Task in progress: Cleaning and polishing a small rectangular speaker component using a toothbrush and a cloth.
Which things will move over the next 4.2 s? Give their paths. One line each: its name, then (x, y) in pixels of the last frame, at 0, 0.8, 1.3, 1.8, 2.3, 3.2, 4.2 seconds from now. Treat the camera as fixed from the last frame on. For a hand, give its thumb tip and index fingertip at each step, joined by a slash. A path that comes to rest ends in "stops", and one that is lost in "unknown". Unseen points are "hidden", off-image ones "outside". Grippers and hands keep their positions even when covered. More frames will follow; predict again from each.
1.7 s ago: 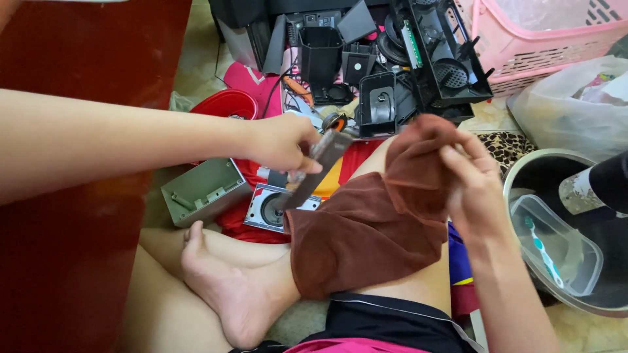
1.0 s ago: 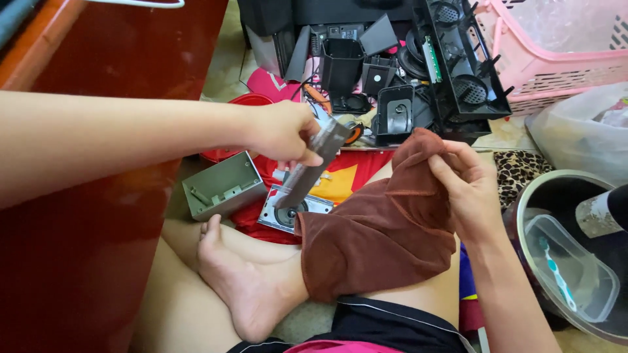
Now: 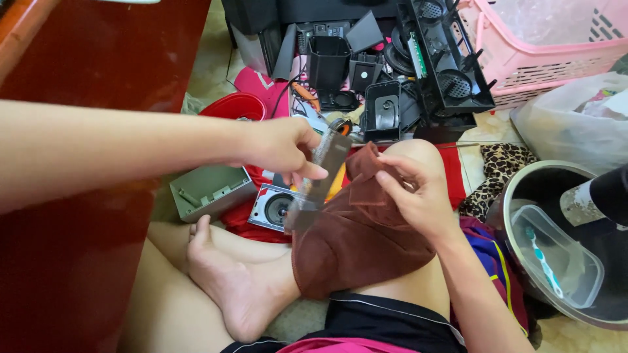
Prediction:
rectangular metal mesh speaker grille: (319, 180) (303, 149) (302, 143) (304, 143) (279, 144) (351, 148) (350, 179)
brown cloth: (363, 233) (370, 223) (375, 221) (378, 222) (381, 226) (352, 239) (355, 230)
left hand: (321, 174)/(319, 175) (305, 143)/(302, 146) (308, 138)/(303, 142) (310, 138)/(303, 141) (284, 132)/(271, 139) (355, 141)/(350, 140) (353, 192)/(343, 187)
right hand: (382, 177)/(379, 156) (414, 159)/(407, 141) (420, 157)/(416, 140) (421, 157)/(419, 139) (414, 160)/(413, 144) (359, 192)/(356, 174) (380, 140)/(383, 127)

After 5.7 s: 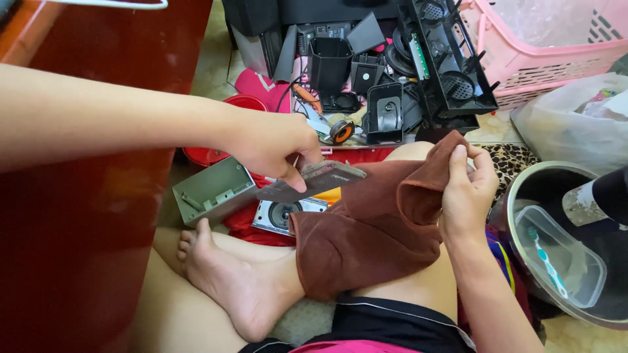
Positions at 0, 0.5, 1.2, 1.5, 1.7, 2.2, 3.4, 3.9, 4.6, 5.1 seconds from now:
rectangular metal mesh speaker grille: (312, 181) (292, 176) (299, 182) (279, 183) (273, 181) (289, 184) (340, 180) (331, 208) (355, 199) (282, 177)
brown cloth: (375, 226) (376, 229) (348, 238) (344, 238) (343, 234) (345, 235) (353, 232) (358, 247) (369, 252) (340, 236)
left hand: (302, 195)/(287, 180) (277, 186)/(268, 175) (299, 194)/(291, 179) (279, 193)/(272, 184) (270, 190)/(258, 177) (284, 194)/(278, 187) (309, 181)/(321, 179) (323, 202)/(322, 204) (348, 186)/(348, 187) (287, 182)/(291, 176)
right hand: (465, 146)/(457, 144) (449, 146)/(442, 145) (347, 176)/(348, 159) (340, 168)/(336, 156) (342, 164)/(336, 154) (357, 165)/(353, 157) (416, 159)/(409, 158) (389, 152)/(389, 149) (409, 144)/(409, 145) (333, 176)/(332, 151)

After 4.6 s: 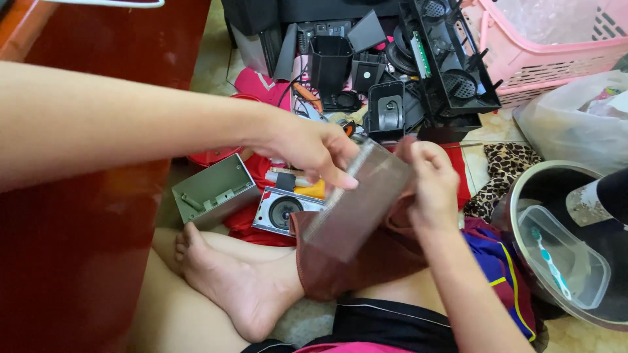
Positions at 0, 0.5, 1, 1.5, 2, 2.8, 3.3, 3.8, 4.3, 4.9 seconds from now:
rectangular metal mesh speaker grille: (358, 201) (283, 178) (322, 187) (286, 182) (354, 201) (354, 139) (354, 154) (355, 149) (350, 154) (319, 161)
brown cloth: (371, 253) (342, 239) (352, 241) (351, 236) (356, 238) (343, 249) (348, 242) (350, 239) (354, 235) (338, 236)
left hand: (350, 187)/(350, 188) (289, 184)/(292, 177) (309, 192)/(306, 186) (285, 178)/(280, 179) (327, 186)/(339, 187) (357, 129)/(357, 128) (359, 141)/(356, 142) (354, 132)/(355, 118) (346, 136)/(348, 116) (299, 152)/(292, 133)
right hand: (413, 144)/(413, 145) (336, 177)/(335, 152) (353, 165)/(355, 153) (355, 162)/(357, 150) (367, 163)/(371, 155) (354, 178)/(353, 165) (364, 159)/(365, 146) (365, 148)/(372, 128) (352, 168)/(383, 119) (326, 161)/(343, 119)

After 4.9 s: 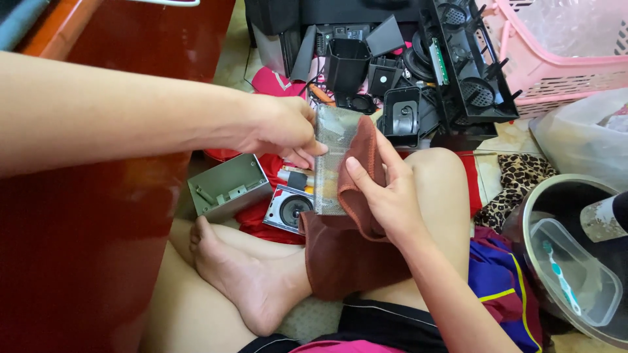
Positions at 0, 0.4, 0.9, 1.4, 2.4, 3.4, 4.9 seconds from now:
rectangular metal mesh speaker grille: (341, 160) (342, 154) (353, 166) (352, 164) (352, 153) (353, 154) (365, 154)
left hand: (322, 150)/(314, 131) (335, 142)/(325, 128) (339, 155)/(328, 146) (335, 150)/(327, 136) (340, 140)/(331, 128) (343, 141)/(336, 127) (357, 142)/(348, 135)
right hand: (350, 160)/(368, 120) (353, 156)/(372, 116) (362, 168)/(378, 131) (363, 164)/(380, 127) (365, 152)/(384, 116) (369, 151)/(387, 115) (376, 152)/(402, 115)

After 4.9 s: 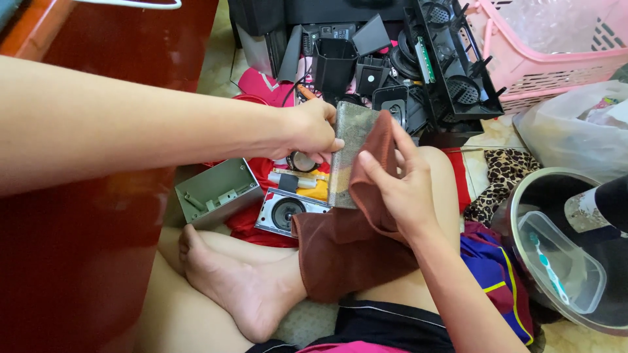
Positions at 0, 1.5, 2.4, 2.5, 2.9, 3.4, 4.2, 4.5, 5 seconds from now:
rectangular metal mesh speaker grille: (353, 154) (341, 154) (322, 151) (328, 149) (339, 150) (355, 154) (317, 157) (331, 152) (348, 156)
left hand: (345, 142)/(335, 136) (332, 141)/(322, 135) (305, 135)/(296, 134) (310, 137)/(301, 132) (323, 138)/(317, 129) (344, 143)/(328, 123) (300, 141)/(295, 141) (320, 139)/(311, 120) (341, 144)/(330, 135)
right hand: (364, 152)/(388, 114) (358, 144)/(382, 113) (339, 148)/(361, 104) (342, 147)/(364, 104) (355, 144)/(376, 102) (365, 151)/(397, 107) (318, 165)/(354, 103) (332, 162)/(370, 104) (342, 169)/(380, 115)

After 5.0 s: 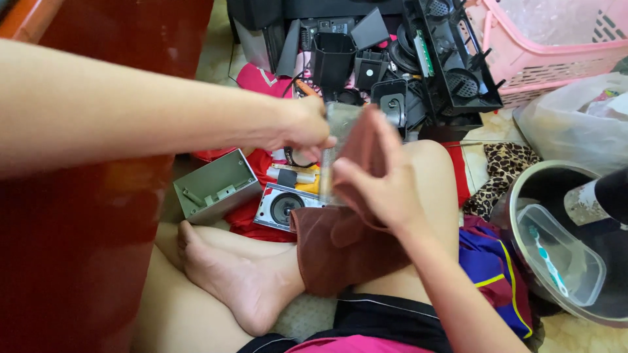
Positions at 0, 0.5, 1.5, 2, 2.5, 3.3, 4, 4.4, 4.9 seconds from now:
rectangular metal mesh speaker grille: (341, 150) (341, 154) (330, 146) (331, 141) (348, 144) (352, 181) (342, 177) (352, 213) (353, 212)
brown cloth: (351, 229) (352, 229) (351, 227) (351, 224) (359, 225) (361, 237) (343, 240) (336, 246) (356, 247)
left hand: (333, 139)/(322, 129) (331, 136)/(322, 131) (317, 136)/(312, 126) (318, 129)/(306, 124) (371, 125)/(336, 132) (347, 156)/(341, 142) (346, 150)/(345, 175) (349, 163)/(346, 174) (352, 168)/(352, 180)
right hand: (333, 162)/(371, 107) (362, 144)/(392, 114) (357, 136)/(389, 94) (358, 130)/(390, 91) (363, 147)/(406, 93) (404, 144)/(418, 126) (344, 197)/(328, 196) (353, 202)/(337, 201) (366, 204)/(353, 201)

